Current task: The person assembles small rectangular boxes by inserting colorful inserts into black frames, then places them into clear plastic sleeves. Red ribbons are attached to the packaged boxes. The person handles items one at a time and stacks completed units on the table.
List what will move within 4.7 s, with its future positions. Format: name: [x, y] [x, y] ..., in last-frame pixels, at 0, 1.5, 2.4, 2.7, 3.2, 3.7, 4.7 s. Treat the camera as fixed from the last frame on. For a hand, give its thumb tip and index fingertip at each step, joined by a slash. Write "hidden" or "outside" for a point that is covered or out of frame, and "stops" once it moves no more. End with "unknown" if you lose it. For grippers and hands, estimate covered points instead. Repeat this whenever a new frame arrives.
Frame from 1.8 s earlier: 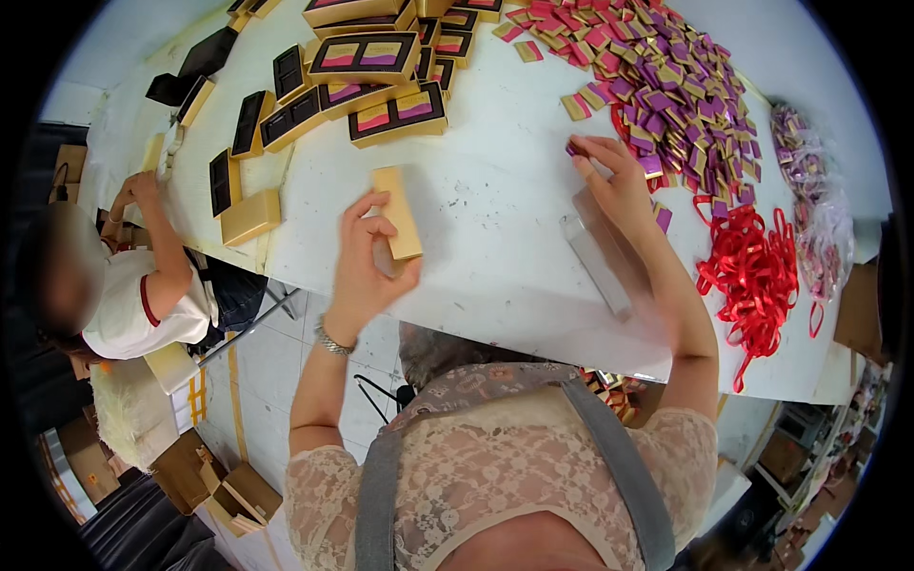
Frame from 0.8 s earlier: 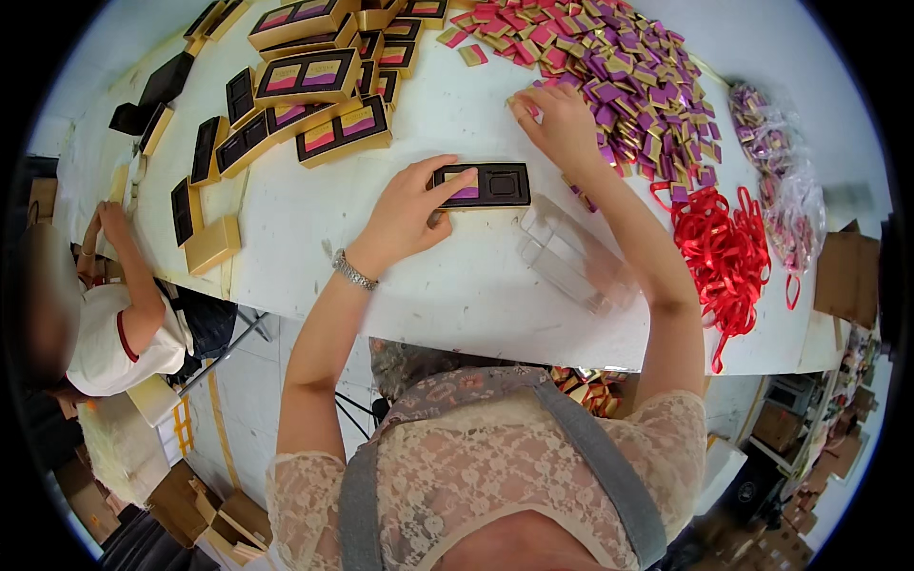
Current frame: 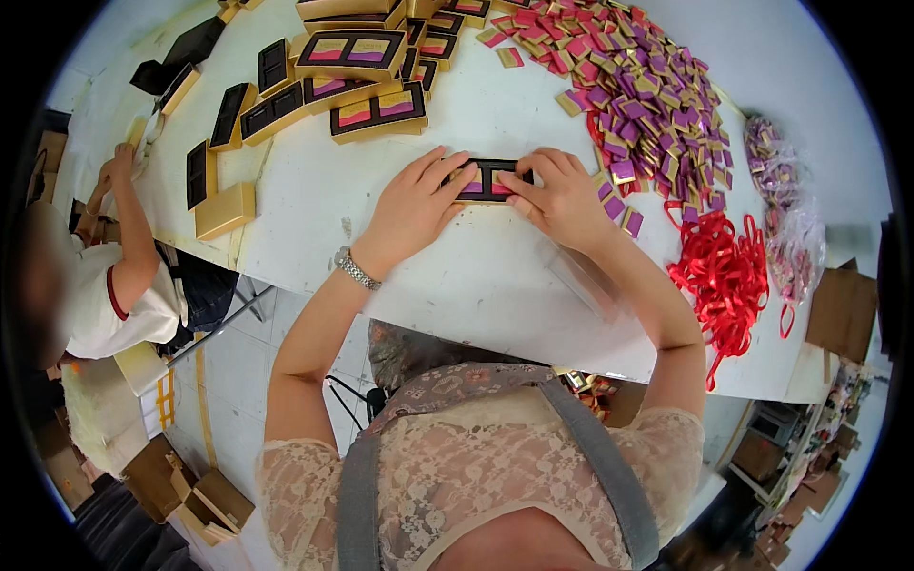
gold box with black tray: [488, 181] [350, 85] stops
gold box with black tray: [224, 210] [437, 171] [476, 176] [473, 176] [478, 170] outside hidden
gold box with black tray: [201, 173] [201, 173] [201, 173] [201, 173] [201, 173] [247, 183] [484, 173]
purple and gold square insert: [468, 180] [327, 90] stops
pink and gold square insert: [506, 181] [369, 74] stops
purple and gold square insert: hidden [523, 131] [470, 181] [450, 181] [458, 173] hidden hidden
pink and gold square insert: hidden [496, 118] [496, 118] [465, 129] [494, 174] hidden hidden
pink and gold square insert: [510, 57] [510, 57] [510, 57] [510, 57] [510, 57] [519, 79] [537, 127]
left hand: [456, 210]/[470, 172] [401, 215]/[410, 154] [458, 206]/[485, 164] [433, 203]/[469, 181] [446, 200]/[469, 165] [258, 208]/[226, 181] [459, 204]/[462, 140]
right hand: [510, 212]/[507, 182] [545, 137]/[536, 129] [486, 208]/[489, 187] [462, 121]/[480, 114] [498, 191]/[491, 166] [433, 12]/outside [537, 133]/[526, 115]

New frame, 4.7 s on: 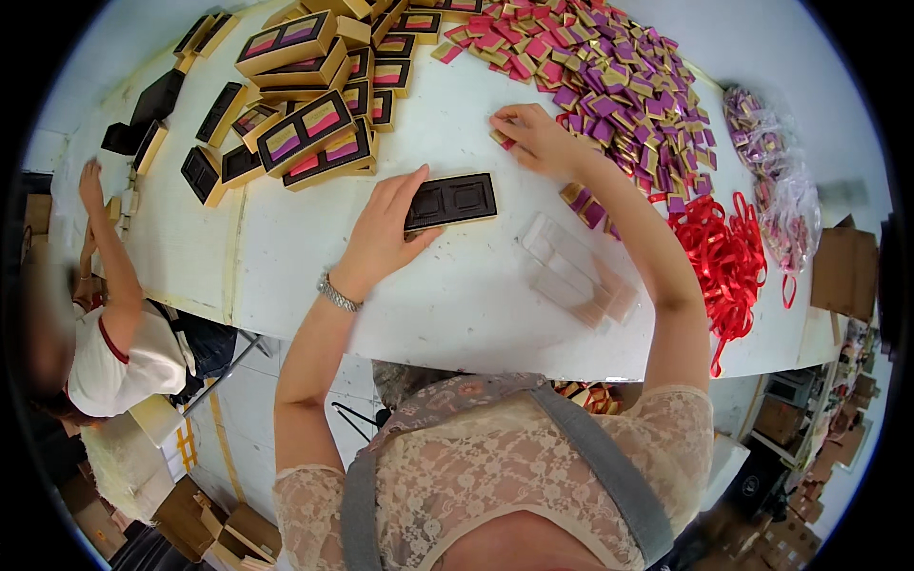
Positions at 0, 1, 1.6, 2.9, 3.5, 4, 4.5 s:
gold box with black tray: [451, 201] [467, 197] [428, 223] [348, 192] stops
gold box with black tray: [203, 174] [203, 174] [197, 173] [476, 207] [485, 200] [477, 198] [348, 151]
pink and gold square insert: [503, 137] [450, 195] [412, 221] [322, 193] stops
purple and gold square insert: hidden hidden [458, 219] [361, 188] stops
purple and gold square insert: hidden hidden hidden [464, 185] [465, 201] [459, 199] [320, 151]
pink and gold square insert: hidden hidden hidden hidden [522, 68] [497, 197] [370, 146]
pink and gold square insert: hidden hidden hidden [489, 116] [489, 116] [489, 116] [480, 143]
left hand: [435, 231]/[427, 166] [448, 227]/[453, 186] [257, 186]/[230, 157] [466, 231]/[438, 156] [455, 227]/[478, 200] [456, 225]/[471, 195] [227, 225]/[194, 210]
right hand: [505, 141]/[491, 124] [495, 172]/[482, 154] [476, 242]/[453, 216] [476, 195]/[471, 177] [516, 66]/[521, 57] [516, 229]/[510, 211] [400, 174]/[390, 151]

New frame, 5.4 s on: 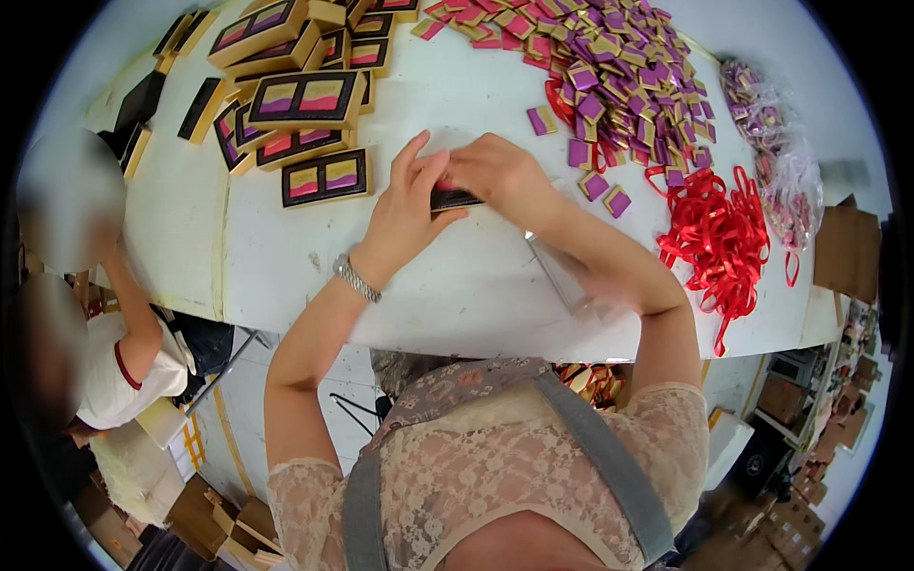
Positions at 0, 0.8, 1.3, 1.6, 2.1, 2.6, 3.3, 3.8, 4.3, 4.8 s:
gold box with black tray: [460, 193] [471, 182] [480, 184] [452, 112] [414, 86] stops
gold box with black tray: hidden hidden [143, 200] [170, 190] [434, 270] [497, 165] [469, 182] stops
pink and gold square insert: [446, 181] [456, 183] [462, 184] [443, 101] [399, 66] stops
purple and gold square insert: [541, 120] [487, 176] [459, 142] [441, 123] [412, 93] stops
pink and gold square insert: hidden hidden hidden hidden [480, 53] [469, 96] [448, 183] stops
purple and gold square insert: hidden hidden hidden hidden hidden hidden [537, 118] [512, 107] [481, 177] [493, 176]
left hand: [460, 206]/[450, 149] [458, 211]/[466, 171] [329, 183]/[333, 156] [180, 193]/[157, 179] [418, 305]/[441, 258] [469, 202]/[473, 147] [449, 213]/[457, 166] stops
right hand: [455, 183]/[448, 168] [504, 201]/[500, 179] [512, 213]/[489, 181] [480, 144]/[470, 105] [481, 63]/[489, 40] [479, 227]/[476, 190] [563, 135]/[565, 130] [517, 115]/[514, 100] [497, 191]/[492, 174] [503, 181]/[517, 174]

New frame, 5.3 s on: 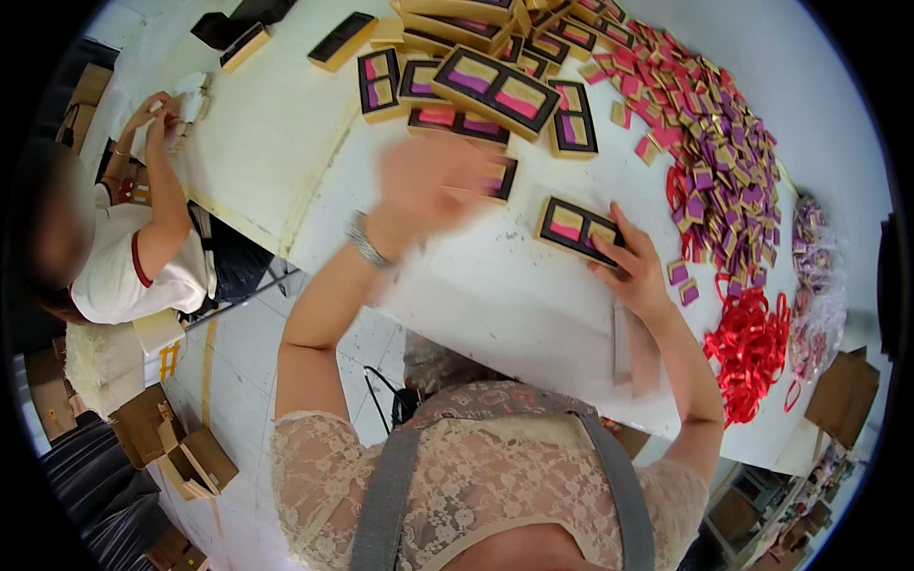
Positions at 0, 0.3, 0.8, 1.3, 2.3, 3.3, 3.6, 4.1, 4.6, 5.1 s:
gold box with black tray: [583, 233] [604, 105] [556, 96] stops
gold box with black tray: [343, 40] [340, 40] [471, 280] [590, 228] [591, 247] [584, 264] stops
gold box with black tray: [246, 46] [246, 46] [246, 46] [246, 46] [246, 46] [223, 65] [278, 58] [355, 120] [374, 181] [415, 234]
gold box with black tray: hidden hidden hidden hidden hidden [365, 30] [365, 30] [412, 47] [410, 77] [408, 28]
pink and gold square insert: [566, 223] [595, 86] [553, 75] [553, 75] [553, 75] hidden hidden hidden hidden hidden
purple and gold square insert: [601, 238] [589, 190] [560, 107] [560, 107] [560, 107] hidden hidden hidden hidden hidden
pink and gold square insert: hidden hidden [642, 146] [631, 156] [580, 242] [572, 259] [559, 249] [559, 249] hidden hidden
purple and gold square insert: hidden hidden hidden hidden [685, 266] [620, 265] [595, 265] [595, 265] hidden hidden
left hand: [476, 170]/[487, 165] [341, 57]/[325, 37] [452, 303]/[460, 261] [562, 251]/[592, 203] [558, 262]/[593, 241] [255, 50]/[228, 39] [291, 66]/[277, 58] [303, 86]/[305, 81] [297, 100]/[299, 91] outside
right hand: [596, 264]/[598, 239] [608, 153]/[624, 124] [664, 166]/[662, 149] [626, 162]/[631, 155] [673, 273]/[683, 257] [593, 295]/[606, 270] [630, 201]/[632, 201] [392, 54]/[388, 41] [413, 64]/[384, 70] [407, 16]/[375, 31]

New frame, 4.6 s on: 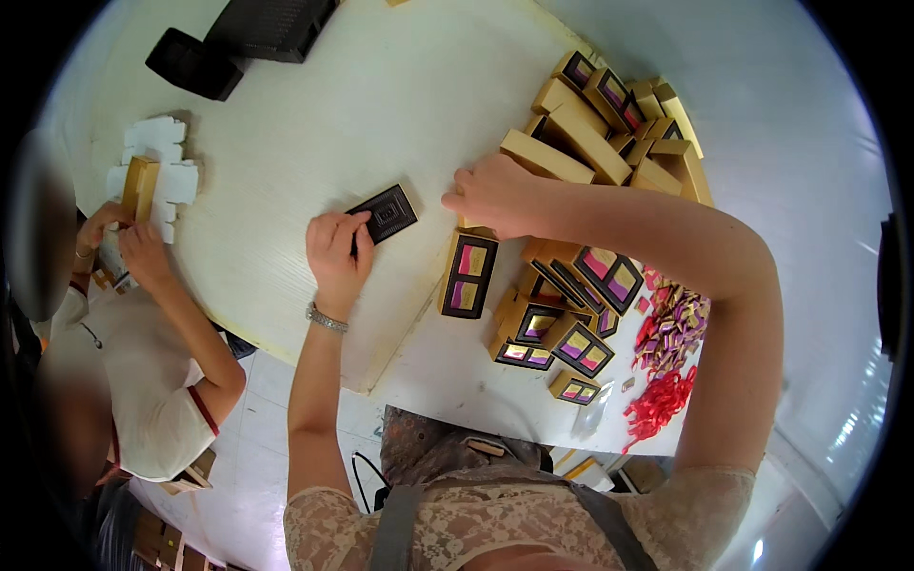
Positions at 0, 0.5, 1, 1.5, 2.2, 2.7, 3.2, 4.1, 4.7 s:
gold box with black tray: [576, 388] [576, 388] [576, 388] [576, 388] [578, 388] [580, 387] [593, 345] stops
gold box with black tray: [377, 218] [409, 268] [409, 268] [409, 268] [409, 268] [398, 236] [494, 317] [543, 347] [561, 367]
gold box with black tray: hidden outside [445, 72] [376, 236] [426, 376] [436, 407] stops
gold box with black tray: hidden hidden hidden [328, 229] [423, 400] [463, 431] stops
gold box with black tray: hidden outside [328, 70] [297, 291] [395, 431] [446, 446] stops
gold box with black tray: hidden hidden hidden [356, 192] [404, 314] [424, 331] stops
gold box with black tray: [493, 223] [526, 205] [474, 215] stops
pink and gold square insert: hidden hidden hidden hidden hidden [574, 389] [581, 344] stops
purple and gold square insert: hidden hidden hidden hidden hidden [587, 388] [603, 337] stops
purple and gold square insert: [630, 378] [630, 378] [630, 378] [630, 378] [630, 378] [630, 378] [628, 379] [563, 392] [561, 384]
pink and gold square insert: hidden hidden hidden hidden hidden hidden hidden [648, 318] [581, 396]
left hand: [361, 226]/[365, 217] outside [450, 68]/[443, 26] [379, 232]/[336, 193] [428, 351]/[403, 340] [477, 384]/[499, 373] [538, 404]/[561, 400] [543, 393]/[570, 389] [547, 390]/[574, 383]
right hand: [504, 218]/[464, 200] [530, 187]/[487, 187] [541, 129]/[501, 133] [358, 180]/[347, 164] [406, 339]/[401, 326] [567, 393]/[579, 387] [624, 375]/[634, 369] [641, 312]/[646, 307] [572, 396]/[582, 387]

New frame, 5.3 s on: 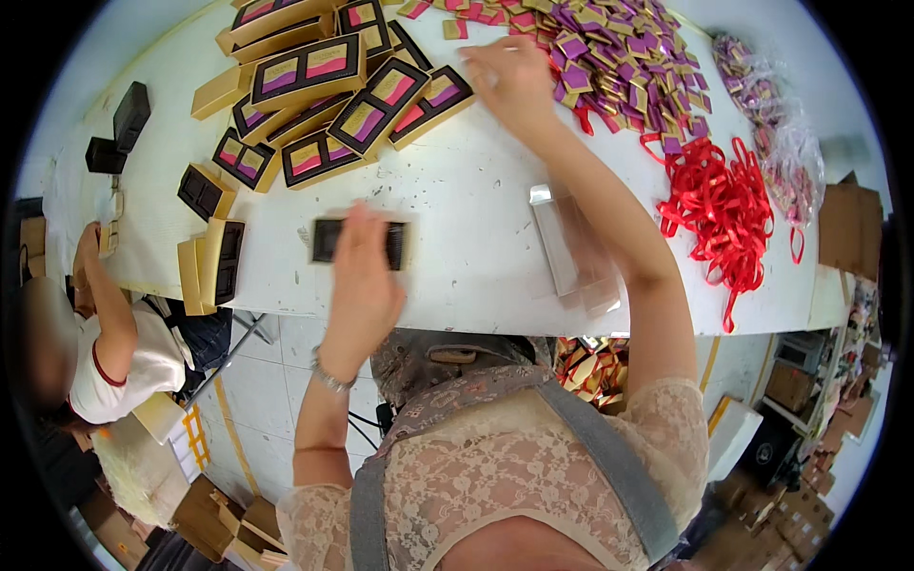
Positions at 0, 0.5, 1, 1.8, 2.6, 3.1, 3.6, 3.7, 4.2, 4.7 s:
gold box with black tray: [360, 243] [446, 196] [470, 205] [482, 197] [403, 48] [412, 47] stops
gold box with black tray: [223, 261] [223, 261] [223, 261] [223, 261] [425, 202] [433, 187] [458, 216] [458, 214] [471, 207] [470, 209]
pink and gold square insert: hidden [493, 57] [475, 174] [463, 201] [396, 31] [399, 30] [399, 30] [399, 30] hidden hidden
purple and gold square insert: hidden hidden hidden [498, 179] [414, 57] stops
pink and gold square insert: hidden hidden hidden hidden hidden [458, 3] [445, 205] [449, 212] [455, 202] [453, 203]
purple and gold square insert: hidden hidden hidden [548, 119] [548, 119] [548, 119] [548, 119] [548, 119] [550, 111] [538, 102]
left hand: [391, 270]/[380, 211] [441, 230]/[464, 186] [452, 229]/[436, 150] [464, 227]/[475, 183] [413, 232]/[364, 179] [419, 226]/[410, 188] [451, 245]/[419, 173] [453, 245]/[422, 174] [445, 233]/[463, 198] [444, 230]/[461, 197]
right hand: [455, 73]/[459, 53] [496, 71]/[495, 68] [484, 188]/[481, 165] [517, 180]/[507, 166] [409, 66]/[411, 50] [454, 13]/[463, 3] [452, 222]/[427, 191] [455, 223]/[437, 188] [559, 129]/[543, 110] [540, 110]/[541, 100]

